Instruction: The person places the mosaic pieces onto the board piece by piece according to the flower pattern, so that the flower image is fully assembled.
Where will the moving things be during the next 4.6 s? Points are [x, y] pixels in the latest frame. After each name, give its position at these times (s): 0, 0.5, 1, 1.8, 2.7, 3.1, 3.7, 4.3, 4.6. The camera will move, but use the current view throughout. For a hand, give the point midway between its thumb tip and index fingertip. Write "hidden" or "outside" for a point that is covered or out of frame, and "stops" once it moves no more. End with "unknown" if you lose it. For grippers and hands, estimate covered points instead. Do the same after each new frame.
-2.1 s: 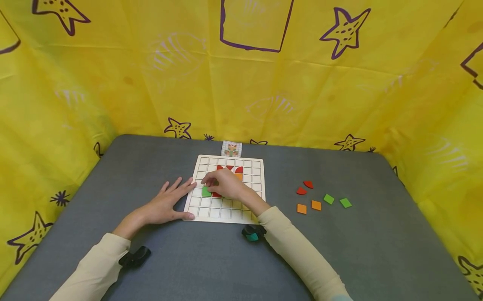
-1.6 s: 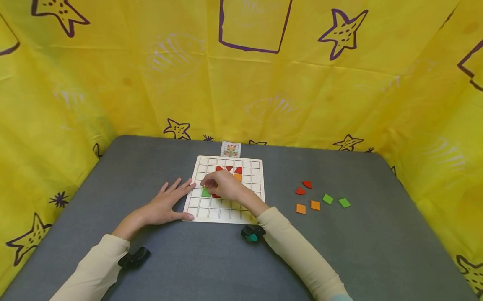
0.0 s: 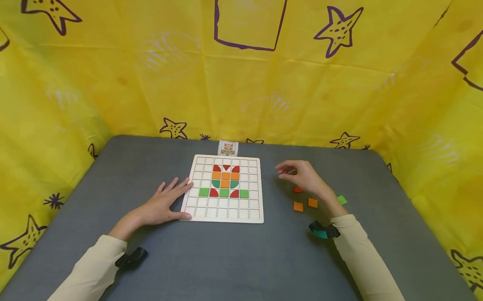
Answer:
light green square tile: [325, 197] [325, 197] [325, 197] [326, 194] [302, 188] [289, 186] [263, 183] [242, 192] [229, 199]
right hand: [276, 174] [300, 181] [318, 191] [322, 192] [300, 185] [286, 183] [260, 181] [238, 189] [226, 197]

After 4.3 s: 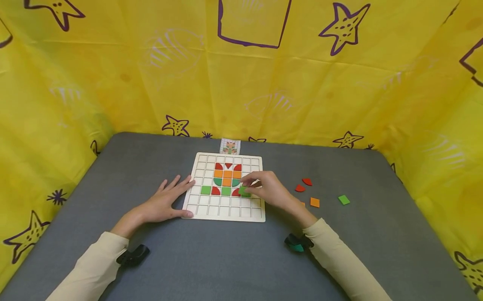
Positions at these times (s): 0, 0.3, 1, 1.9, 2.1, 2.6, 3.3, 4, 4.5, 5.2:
light green square tile: [244, 191] [231, 198] [225, 201] stops
orange square tile: [315, 202] [315, 202] [315, 202] [315, 202] [315, 202] [315, 202] [315, 202] [316, 200] [308, 199] [280, 194]
right hand: [240, 188] [228, 196] [219, 199] [224, 197] [233, 195] [266, 195] [308, 200] [316, 201] [307, 196] [279, 193]

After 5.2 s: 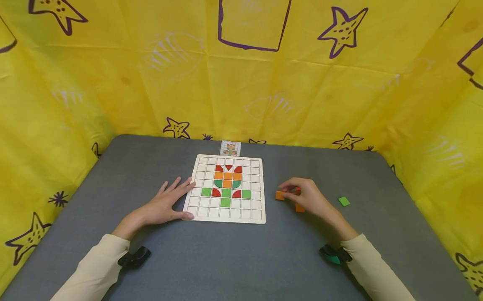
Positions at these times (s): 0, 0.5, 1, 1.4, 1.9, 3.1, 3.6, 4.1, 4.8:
orange square tile: [280, 196] [268, 197] [251, 197] [239, 201] stops
right hand: [279, 194] [265, 196] [248, 196] [236, 199] [233, 202] [255, 200] [286, 199] [297, 206] [293, 204]

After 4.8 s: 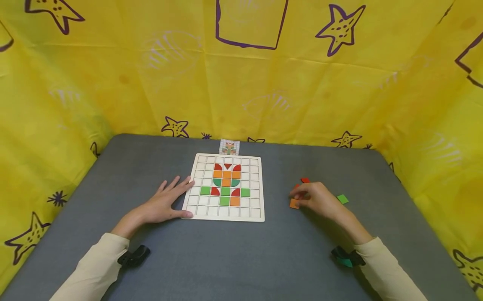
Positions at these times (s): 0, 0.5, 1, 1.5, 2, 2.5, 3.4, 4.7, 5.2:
orange square tile: [294, 203] [280, 197] [261, 196] [245, 196] [233, 191] [216, 198] stops
right hand: [292, 202] [277, 194] [257, 194] [242, 196] [228, 190] [211, 197] [208, 198] [282, 183] [298, 186]

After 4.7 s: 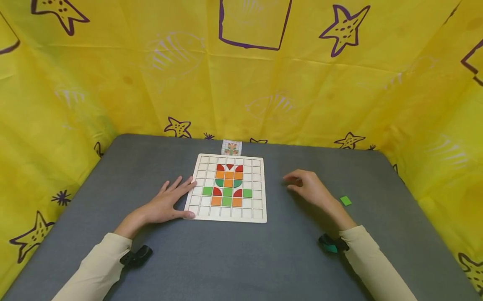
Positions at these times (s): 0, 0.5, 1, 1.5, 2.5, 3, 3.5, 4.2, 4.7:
red quarter-circle tile: hidden [301, 190] [298, 187] [285, 189] [251, 200] [246, 202] stops
right hand: [284, 184] [300, 187] [294, 187] [281, 187] [246, 200] [240, 202] [241, 202] [258, 192] [296, 180]

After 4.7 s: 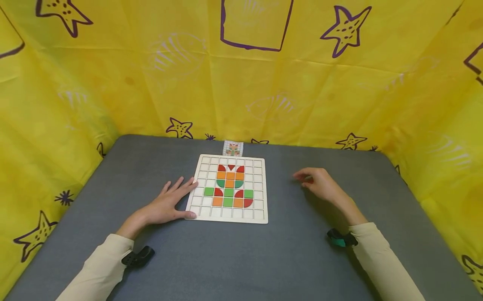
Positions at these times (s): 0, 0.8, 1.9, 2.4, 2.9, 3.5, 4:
red quarter-circle tile: [310, 183] [311, 182] [285, 177] [265, 180] [243, 187] [217, 190] [213, 198]
right hand: [297, 181] [307, 181] [280, 176] [260, 179] [237, 185] [211, 190] [206, 194]

